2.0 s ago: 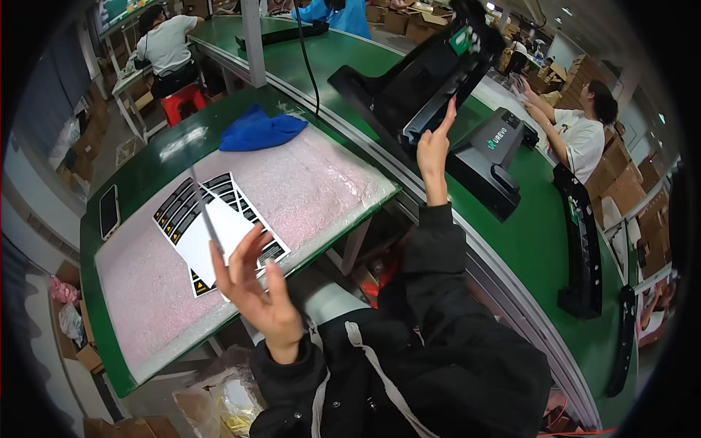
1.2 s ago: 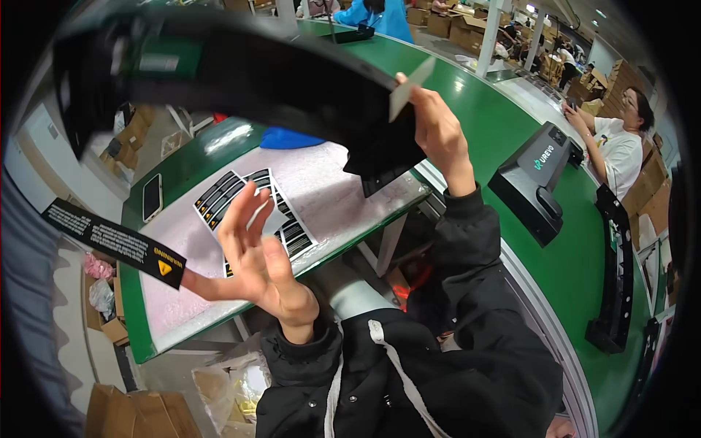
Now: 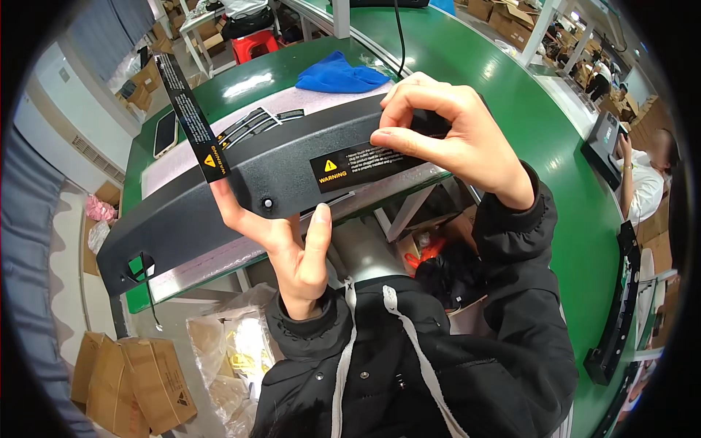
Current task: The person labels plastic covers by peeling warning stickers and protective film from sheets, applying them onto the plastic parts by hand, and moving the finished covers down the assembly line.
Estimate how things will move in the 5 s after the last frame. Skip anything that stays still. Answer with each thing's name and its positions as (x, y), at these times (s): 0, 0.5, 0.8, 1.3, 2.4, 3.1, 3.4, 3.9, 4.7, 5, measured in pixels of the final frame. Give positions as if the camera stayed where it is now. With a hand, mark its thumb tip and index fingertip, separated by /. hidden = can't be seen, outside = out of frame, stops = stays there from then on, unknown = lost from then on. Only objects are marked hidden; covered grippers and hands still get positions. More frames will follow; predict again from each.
black plastic cover: (279, 175) (286, 174) (285, 173) (287, 171) (288, 173) (306, 171) (383, 157) (536, 124) (514, 141) (514, 141)
black warning sticker: (372, 160) (373, 158) (374, 156) (380, 160) (385, 158) (392, 162) (493, 266) hidden hidden hidden
black warning sticker: (191, 115) (192, 115) (192, 120) (197, 121) (206, 111) (200, 161) (321, 91) (352, 87) (185, 178) (186, 179)
left hand: (319, 211)/(204, 168) (318, 189)/(206, 164) (319, 179)/(209, 162) (317, 184)/(213, 164) (317, 185)/(220, 165) (324, 184)/(214, 186) (448, 229)/(310, 148) (401, 163)/(352, 121) (240, 206)/(203, 203) (240, 205)/(201, 201)
right hand: (381, 141)/(390, 133) (377, 143)/(386, 134) (392, 148)/(392, 134) (426, 139)/(420, 104) (459, 108)/(469, 84) (520, 134)/(486, 105) (521, 201)/(510, 186) (567, 161)/(560, 177) (654, 221)/(657, 213) unknown

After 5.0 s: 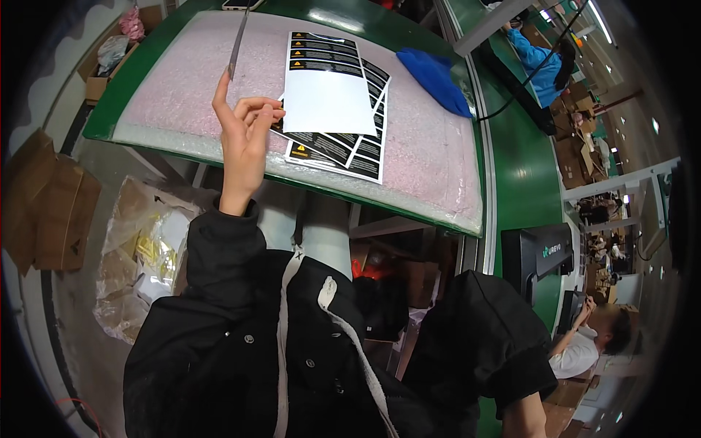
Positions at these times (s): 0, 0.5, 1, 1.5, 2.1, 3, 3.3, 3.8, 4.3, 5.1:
black warning sticker: (239, 42) (235, 42) (306, 107) (399, 209) (430, 168) (327, 108) (364, 175) (458, 144) (492, 125) (553, 231)
partly used white sticker sheet: (326, 85) (326, 85) (326, 85) (326, 85) (326, 85) (344, 111) (347, 120) (350, 111) (379, 130) (355, 116)
left hand: (266, 107)/(232, 74) (265, 106)/(228, 74) (319, 188)/(332, 143) (334, 247)/(360, 208) (242, 115)/(227, 74) (306, 75)/(289, 59) (313, 75)/(308, 75) (303, 76)/(306, 90) (390, 159)/(366, 168) (318, 78)/(311, 86)

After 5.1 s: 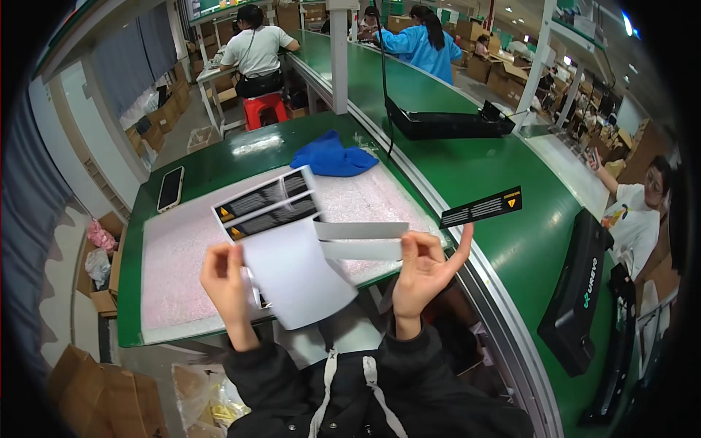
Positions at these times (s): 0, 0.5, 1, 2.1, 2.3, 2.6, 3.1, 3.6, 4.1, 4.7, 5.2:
black plastic cover: (449, 123) (449, 123) (449, 123) (449, 123) (449, 123) (449, 123) (470, 154) (492, 168) (536, 114) (262, 97) (281, 233)
black warning sticker: (482, 207) (445, 258) (396, 313) (384, 220) (420, 230) (424, 229) hidden hidden hidden hidden (236, 212)
black warning sticker: (361, 230) (341, 226) (318, 221) (307, 273) (287, 245) (289, 265) (202, 256) (207, 230) (197, 229) (122, 358) (163, 245)
black warning sticker: (361, 250) (341, 260) (317, 271) (342, 293) (359, 291) (355, 296) (241, 245) (231, 225) (230, 223) (139, 293) (193, 179)
partly used white sticker sheet: (283, 250) (268, 245) (268, 245) (268, 245) (268, 245) (268, 245) (268, 245) (268, 245) (268, 245) (268, 245) hidden
left hand: (237, 249)/(237, 255) (336, 304)/(328, 265) (326, 325)/(298, 275) (313, 332)/(283, 283) (314, 315)/(273, 271) (311, 314)/(269, 274) (234, 280)/(196, 269) (250, 283)/(212, 261) (245, 280)/(207, 261) (207, 361)/(171, 349) (259, 275)/(203, 264)
right hand: (400, 245)/(460, 222) (352, 282)/(377, 263) (339, 309)/(382, 287) (351, 290)/(375, 242) (368, 295)/(416, 246) (366, 297)/(420, 247) (499, 148)/(535, 156) (522, 162)/(540, 180) (558, 134)/(587, 137) (439, 114)/(436, 47) (327, 237)/(269, 204)

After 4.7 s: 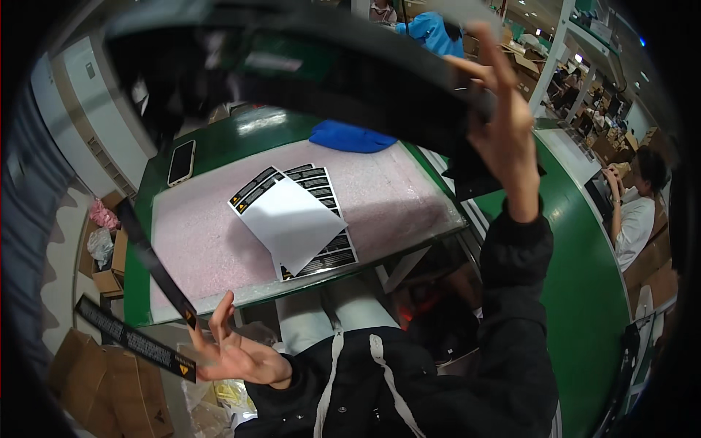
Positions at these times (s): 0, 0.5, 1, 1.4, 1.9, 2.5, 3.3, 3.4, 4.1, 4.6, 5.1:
black plastic cover: (301, 66) (334, 195) (341, 199) (359, 200) (362, 201) (381, 196) (434, 192) (435, 192) (439, 193) (386, 199) (387, 202)
black warning sticker: hidden (271, 178) (433, 179) (416, 211) (416, 209) (418, 209) (417, 207) (417, 208) (419, 209) (410, 210) (408, 214)
black warning sticker: (137, 339) (188, 213) (243, 184) (240, 192) (242, 191) (231, 186) (231, 181) (233, 182) (238, 171) (228, 175) (222, 182)
black warning sticker: (157, 266) (224, 144) (298, 125) (309, 127) (314, 130) (296, 127) (288, 126) (289, 126) (294, 128) (291, 127) (290, 133)
left hand: (230, 337)/(190, 326) (291, 244)/(231, 233) (354, 230)/(269, 211) (362, 236)/(266, 214) (371, 225)/(270, 210) (367, 221)/(263, 213) (364, 219)/(293, 186) (365, 219)/(294, 184) (359, 221)/(266, 205) (354, 224)/(263, 210) (351, 229)/(268, 209)
right hand: (472, 98)/(483, 40) (361, 206)/(310, 169) (446, 173)/(452, 167) (426, 199)/(441, 194) (427, 202)/(441, 195) (437, 205)/(443, 193) (436, 201)/(438, 164) (435, 201)/(437, 146) (435, 199)/(450, 135) (473, 187)/(498, 155) (446, 232)/(447, 191)

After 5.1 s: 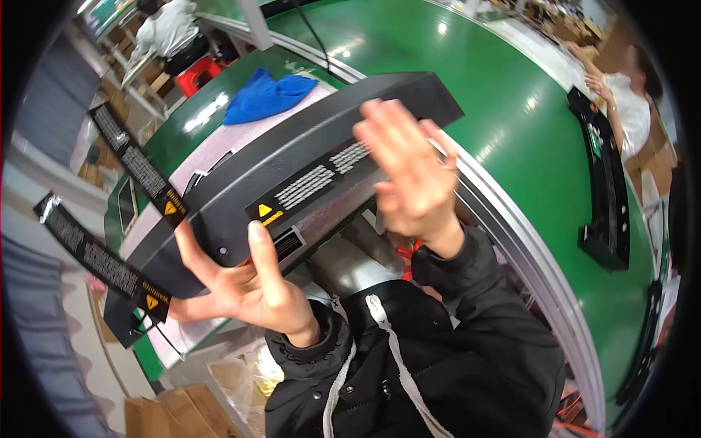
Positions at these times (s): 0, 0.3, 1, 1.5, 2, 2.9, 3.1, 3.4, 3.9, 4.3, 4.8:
black plastic cover: (257, 192) (242, 230) (260, 284) (416, 158) (508, 83) (519, 92) (517, 91) (517, 91) (517, 91) hidden hidden
black warning sticker: (320, 177) (329, 195) (347, 251) (506, 260) hidden hidden hidden hidden hidden hidden hidden
black warning sticker: (101, 260) (120, 277) (127, 365) (191, 196) (180, 206) (189, 198) (204, 183) (170, 190) (176, 140) (186, 129) hidden
black warning sticker: (137, 164) (146, 181) (104, 285) (248, 93) (188, 164) (209, 167) (248, 157) (221, 202) (211, 148) (207, 120) (208, 124)
left hand: (251, 228)/(160, 250) (263, 227)/(175, 254) (264, 266)/(157, 330) (419, 244)/(260, 216) (308, 239)/(211, 241) (255, 216)/(207, 218) (255, 221)/(212, 213) (207, 255)/(159, 227) (203, 178)/(171, 154) (212, 190)/(184, 156) (146, 188)/(116, 171)
right hand: (379, 181)/(364, 126) (355, 268)/(329, 188) (509, 84)/(443, 94) (549, 197)/(554, 165) (536, 88)/(540, 106) (530, 85)/(538, 98) (418, 51)/(421, 45) (233, 183)/(226, 180) (240, 134)/(234, 129) (244, 129)/(220, 118) (244, 128)/(213, 117)

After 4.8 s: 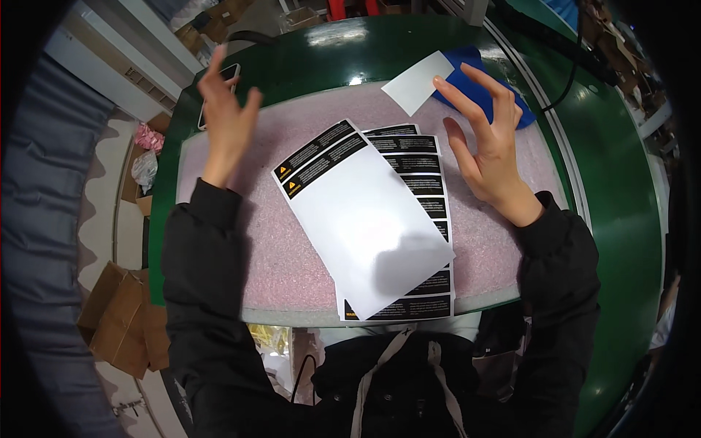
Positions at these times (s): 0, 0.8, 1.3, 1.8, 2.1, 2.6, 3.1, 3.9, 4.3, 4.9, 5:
black warning sticker: hidden hidden (179, 75) (354, 66) (335, 67) (336, 73) (320, 66) stops
black warning sticker: (417, 83) (426, 72) (423, 75) (426, 79) (428, 81) (428, 79) (406, 78) (405, 78) (400, 80) (432, 65) (558, 17)
left hand: (258, 96)/(226, 54) (231, 110)/(179, 88) (232, 112)/(178, 91) (300, 120)/(317, 78) (296, 122)/(318, 78) (300, 127)/(318, 81) (295, 123)/(298, 80) (292, 122)/(292, 78) stops
right hand: (458, 125)/(439, 86) (457, 123)/(445, 80) (456, 126)/(444, 84) (457, 128)/(444, 83) (456, 130)/(444, 85) (455, 130)/(442, 86) (442, 128)/(429, 83) (436, 131)/(422, 87) (433, 134)/(419, 89) (488, 98)/(479, 54) (580, 64)/(606, 39)

